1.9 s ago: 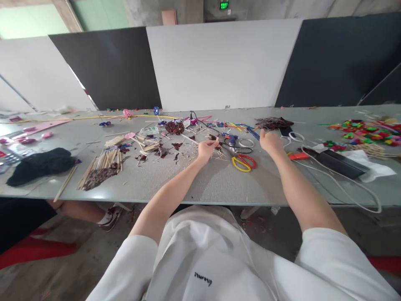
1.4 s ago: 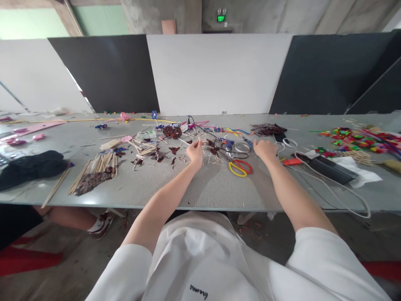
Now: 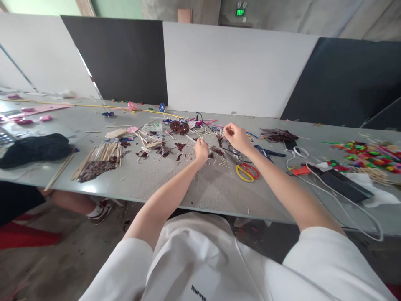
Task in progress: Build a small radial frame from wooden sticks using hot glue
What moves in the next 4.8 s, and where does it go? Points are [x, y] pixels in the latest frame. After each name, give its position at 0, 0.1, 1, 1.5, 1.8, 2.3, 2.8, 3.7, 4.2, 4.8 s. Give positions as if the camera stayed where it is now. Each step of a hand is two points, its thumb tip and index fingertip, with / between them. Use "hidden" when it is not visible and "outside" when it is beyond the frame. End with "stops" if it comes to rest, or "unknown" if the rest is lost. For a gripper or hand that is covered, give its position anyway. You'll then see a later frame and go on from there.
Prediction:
short wooden stick: [222, 134] [228, 139] [223, 156] [222, 156] hidden hidden hidden hidden hidden hidden
right hand: [224, 131]/[223, 132] [229, 139]/[229, 140] [225, 160]/[225, 161] [224, 160]/[225, 162] [221, 164]/[220, 163] [222, 168]/[222, 168] [223, 168]/[221, 168] [223, 164]/[231, 168] [222, 166]/[224, 159] [221, 167]/[221, 166]

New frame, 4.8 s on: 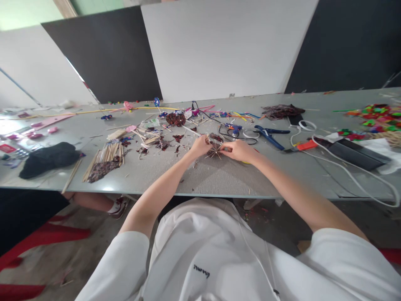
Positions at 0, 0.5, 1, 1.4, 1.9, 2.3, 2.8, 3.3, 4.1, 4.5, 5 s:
left hand: [211, 146]/[208, 144] [213, 146]/[209, 143] [212, 146]/[209, 143] [211, 145]/[209, 143] [214, 146]/[217, 141] [214, 147]/[218, 144] [214, 148]/[216, 145] [210, 146]/[216, 146] [218, 149]/[218, 149] [224, 155]/[221, 153] [221, 153]/[220, 153]
right hand: [221, 152]/[221, 152] [221, 154]/[221, 153] [222, 154]/[222, 151] [222, 147]/[223, 147] [215, 142]/[212, 138] [215, 141]/[213, 141] [217, 144]/[214, 145] [221, 147]/[218, 148] [226, 140]/[222, 140] [228, 136]/[228, 138] [229, 135]/[229, 136]

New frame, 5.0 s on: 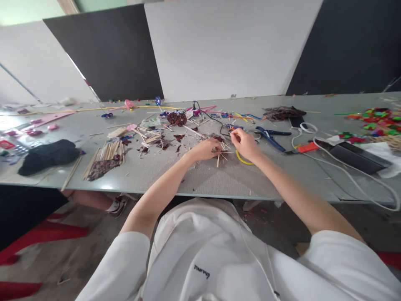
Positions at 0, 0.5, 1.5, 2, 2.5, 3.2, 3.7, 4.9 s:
radial wooden stick frame: [220, 152] [214, 140] [199, 129] [199, 128] [200, 129] [206, 135] [212, 140] [220, 144]
left hand: [221, 153]/[221, 153] [212, 133]/[210, 137] [194, 124]/[194, 130] [195, 123]/[195, 130] [195, 126]/[195, 130] [204, 130]/[203, 134] [210, 133]/[208, 138] [220, 135]/[215, 140]
right hand: [230, 136]/[230, 137] [232, 134]/[232, 136] [217, 155]/[214, 156] [217, 154]/[214, 156] [212, 150]/[212, 150] [226, 145]/[225, 147] [227, 147]/[233, 149] [227, 142]/[236, 147]

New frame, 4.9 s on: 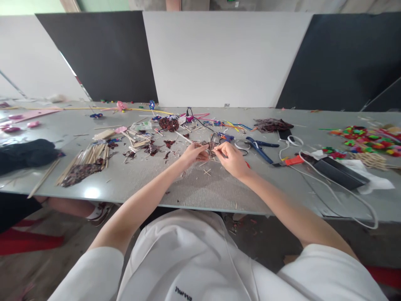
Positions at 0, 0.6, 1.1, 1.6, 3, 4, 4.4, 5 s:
left hand: [209, 144]/[204, 148] [211, 155]/[205, 147] [208, 152]/[207, 148] [210, 159]/[212, 161] [209, 150]/[207, 153] [208, 150]/[207, 152] [207, 147]/[206, 150] [206, 146]/[206, 148]
right hand: [216, 151]/[224, 157] [217, 148]/[225, 153] [215, 149]/[226, 152] [211, 156]/[218, 156] [219, 150]/[215, 148] [214, 153]/[218, 158] stops

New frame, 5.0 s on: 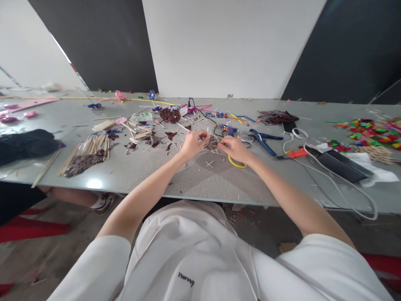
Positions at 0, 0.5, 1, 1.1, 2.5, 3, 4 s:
blue hot glue gun: [230, 131] [231, 131] [234, 119] [237, 114] [227, 136] stops
right hand: [218, 144]/[220, 150] [232, 130]/[235, 135] [231, 120]/[236, 125] [238, 117]/[240, 123] [229, 141]/[231, 136] [229, 141]/[230, 136] [231, 140]/[228, 134]

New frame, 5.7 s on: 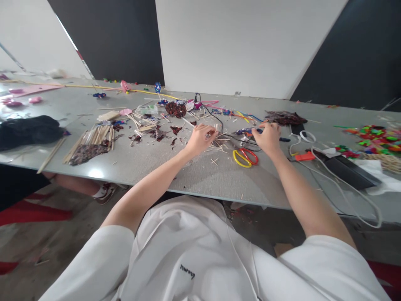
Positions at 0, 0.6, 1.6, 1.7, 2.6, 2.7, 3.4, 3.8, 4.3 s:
left hand: [217, 133]/[216, 136] [221, 136]/[220, 137] [223, 139]/[222, 140] [223, 139]/[222, 140] [222, 139]/[221, 141] [221, 139]/[221, 140] [218, 136]/[217, 138] stops

